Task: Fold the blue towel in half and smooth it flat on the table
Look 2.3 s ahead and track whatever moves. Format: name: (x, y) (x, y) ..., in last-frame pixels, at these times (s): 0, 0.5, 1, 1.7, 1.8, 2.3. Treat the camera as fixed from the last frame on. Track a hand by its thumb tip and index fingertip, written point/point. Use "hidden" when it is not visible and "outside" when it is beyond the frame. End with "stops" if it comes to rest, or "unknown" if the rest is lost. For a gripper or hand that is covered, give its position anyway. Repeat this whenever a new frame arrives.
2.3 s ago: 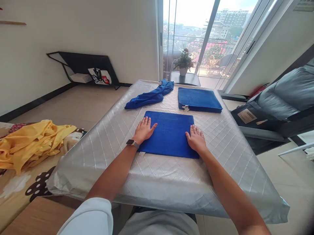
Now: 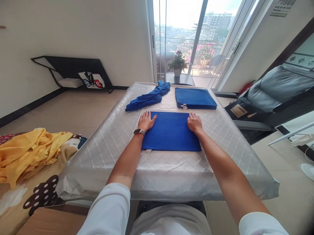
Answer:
left hand: (156, 116)/(149, 112) (154, 115)/(147, 112) (192, 128)/(188, 121) (156, 123)/(150, 119) stops
right hand: (188, 118)/(189, 113) (188, 126)/(190, 121) stops

